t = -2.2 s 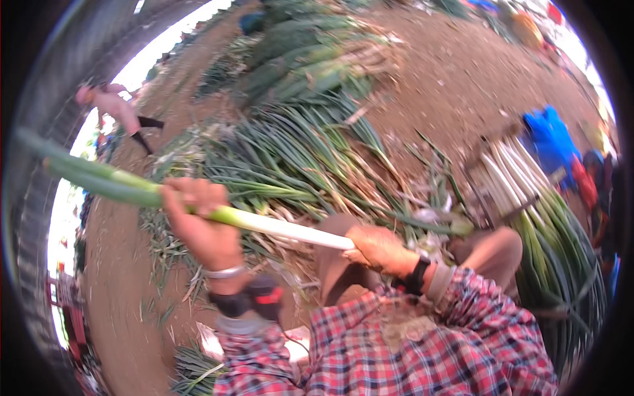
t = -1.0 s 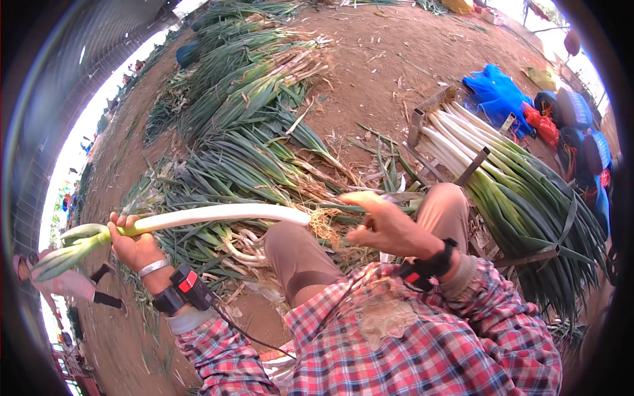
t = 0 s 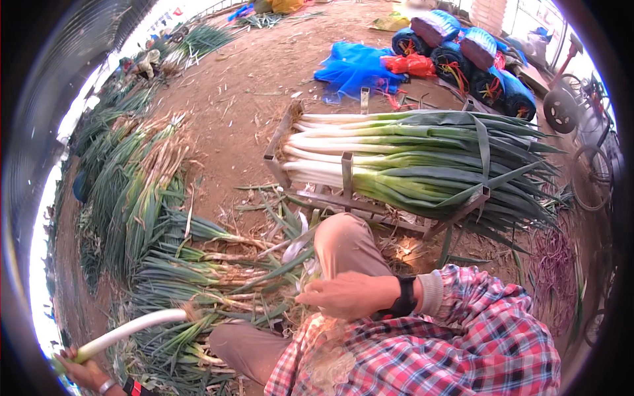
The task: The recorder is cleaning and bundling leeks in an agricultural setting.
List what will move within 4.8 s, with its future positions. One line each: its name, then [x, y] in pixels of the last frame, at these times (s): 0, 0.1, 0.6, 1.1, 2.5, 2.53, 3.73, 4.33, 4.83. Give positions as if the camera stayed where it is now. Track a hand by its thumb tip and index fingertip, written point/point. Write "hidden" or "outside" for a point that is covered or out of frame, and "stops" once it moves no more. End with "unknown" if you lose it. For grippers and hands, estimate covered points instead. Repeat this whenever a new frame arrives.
leek: [109, 339] [102, 336] [308, 116] [361, 122] [370, 108] [371, 108] [298, 122] hidden hidden
right hand: [331, 321]/[308, 303] [332, 302]/[307, 286] [374, 115]/[342, 69] [426, 150]/[417, 136] [406, 127]/[404, 119] [406, 127]/[404, 120] [332, 138]/[321, 133] [267, 247]/[270, 243] [246, 247]/[253, 238]

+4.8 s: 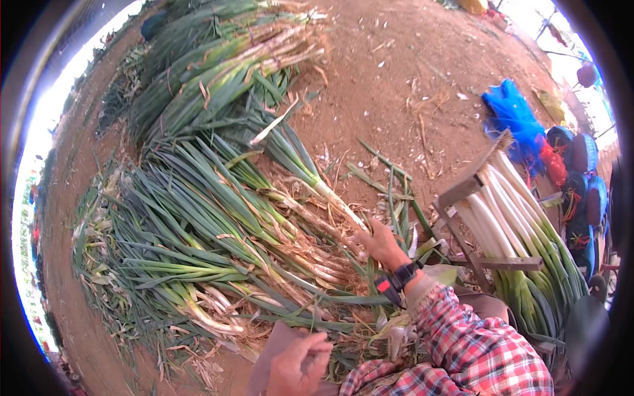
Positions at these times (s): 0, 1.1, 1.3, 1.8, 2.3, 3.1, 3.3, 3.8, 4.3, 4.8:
leek: [312, 180] [310, 306] [321, 327] [340, 313] [281, 343] [333, 370] [327, 344] [337, 344] [236, 335] [192, 347]
left hand: [325, 352]/[321, 334] outside/[351, 375] outside/[367, 392] outside/[365, 373] outside/[285, 357] outside outside/[362, 395] outside/[366, 374] [148, 344]/[157, 328] outside/[127, 391]
right hand: [357, 237]/[366, 229] outside outside outside [416, 394]/[416, 383] outside outside outside outside outside

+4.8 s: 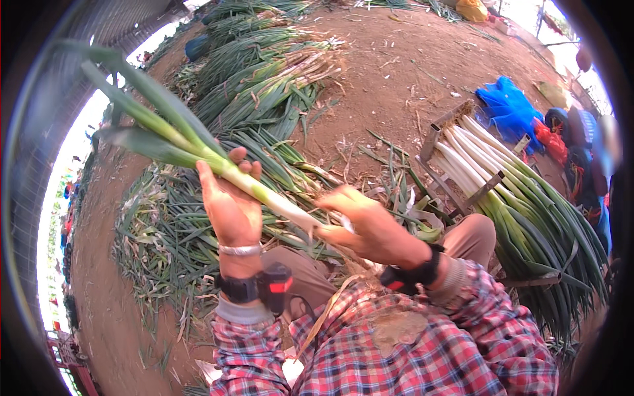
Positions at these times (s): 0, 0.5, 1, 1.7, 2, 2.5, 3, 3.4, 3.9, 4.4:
leek: [243, 181] [273, 184] [291, 195] [216, 197] [227, 190] [224, 200] [235, 211] [188, 212] [227, 200] [234, 198]
left hand: [196, 164]/[217, 143] [250, 167]/[268, 158] [271, 179]/[296, 167] [162, 177]/[179, 160] [186, 169]/[198, 151] [188, 188]/[197, 169] [182, 187]/[199, 183] [142, 196]/[161, 188] [183, 181]/[201, 170] [202, 174]/[208, 174]
right hand: [331, 234]/[326, 210] [308, 217]/[312, 208] [351, 250]/[351, 243] [402, 258]/[399, 246] [316, 249]/[320, 240] [309, 262]/[315, 253] [350, 235]/[351, 233] [424, 280]/[424, 271] [311, 255]/[318, 244] [317, 256]/[321, 248]

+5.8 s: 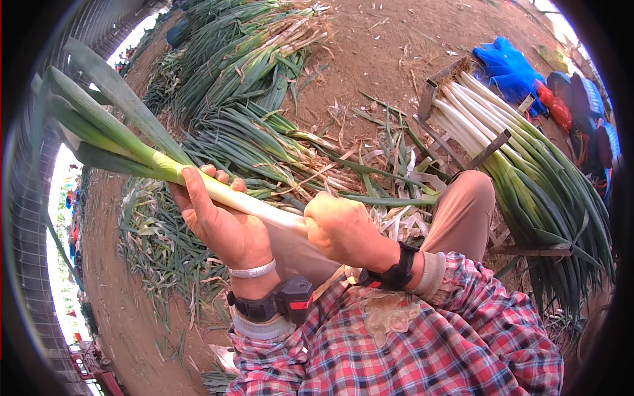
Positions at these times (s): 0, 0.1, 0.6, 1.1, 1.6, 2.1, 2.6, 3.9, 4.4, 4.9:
leek: [213, 189] [210, 189] [185, 209] [183, 222] [183, 208] [121, 190] [504, 41] [509, 158] stops
left hand: [183, 173]/[186, 165] [180, 176]/[190, 167] [112, 208]/[126, 183] [115, 222]/[128, 213] [109, 219]/[123, 207] [58, 212]/[65, 191] [510, 54]/[504, 34] [447, 120]/[449, 105] [452, 116]/[450, 108] [445, 119]/[446, 109]
right hand: [311, 223]/[317, 218] [320, 212]/[321, 211] [362, 232]/[363, 225] [414, 274]/[405, 267] [348, 236]/[356, 242] [424, 247]/[413, 224] unknown

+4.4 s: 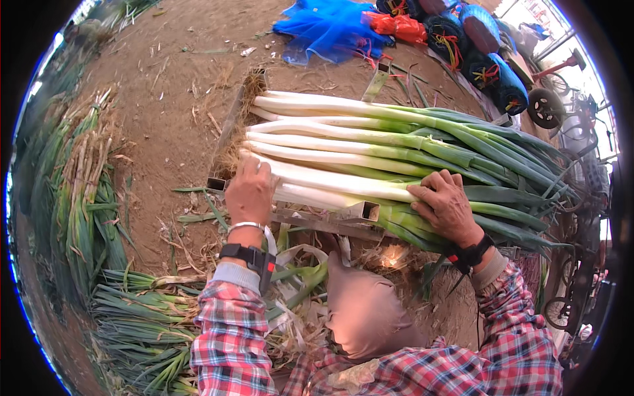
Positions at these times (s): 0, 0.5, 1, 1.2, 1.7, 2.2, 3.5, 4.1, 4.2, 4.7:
leek: hidden hidden hidden hidden hidden hidden [189, 334] [195, 329] [194, 326] [182, 381]
left hand: [274, 178]/[266, 167] [270, 185]/[263, 168] [273, 191]/[256, 167] [281, 191]/[262, 167] [278, 193]/[261, 169] [279, 195]/[259, 169] outside outside outside outside/[153, 381]
right hand: [418, 206]/[414, 189] [411, 205]/[410, 194] [417, 207]/[416, 191] [417, 209]/[414, 195] [413, 207]/[411, 193] [408, 209]/[407, 196] [224, 332]/[208, 324] [220, 342]/[219, 332] [222, 344]/[226, 335] outside/[234, 387]

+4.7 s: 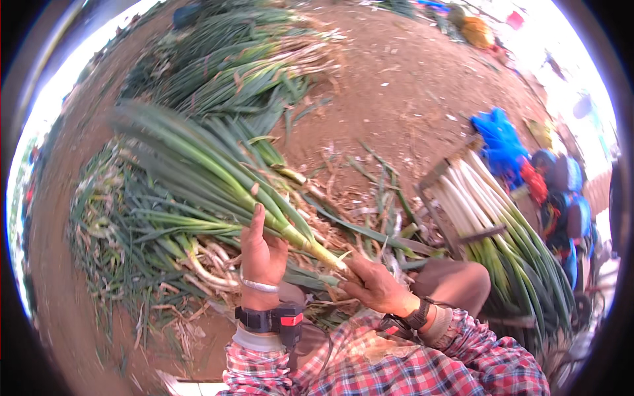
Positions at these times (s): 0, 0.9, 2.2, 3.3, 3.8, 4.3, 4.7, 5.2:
leek: [282, 228] [357, 251] [350, 228] [338, 204] [193, 215] [165, 256] [127, 235] [150, 212]
left hand: [255, 209]/[262, 195] [368, 251]/[366, 236] [394, 289]/[378, 293] [357, 169]/[359, 173] [117, 155]/[128, 149] [97, 184]/[107, 180] [75, 194]/[80, 201] [72, 176]/[79, 173]
right hand: [343, 284]/[346, 269] [388, 319]/[382, 299] [391, 305]/[397, 291] [405, 273]/[415, 267] [426, 313]/[428, 309] [464, 349]/[451, 354] [475, 333]/[467, 338] [363, 305]/[350, 293]

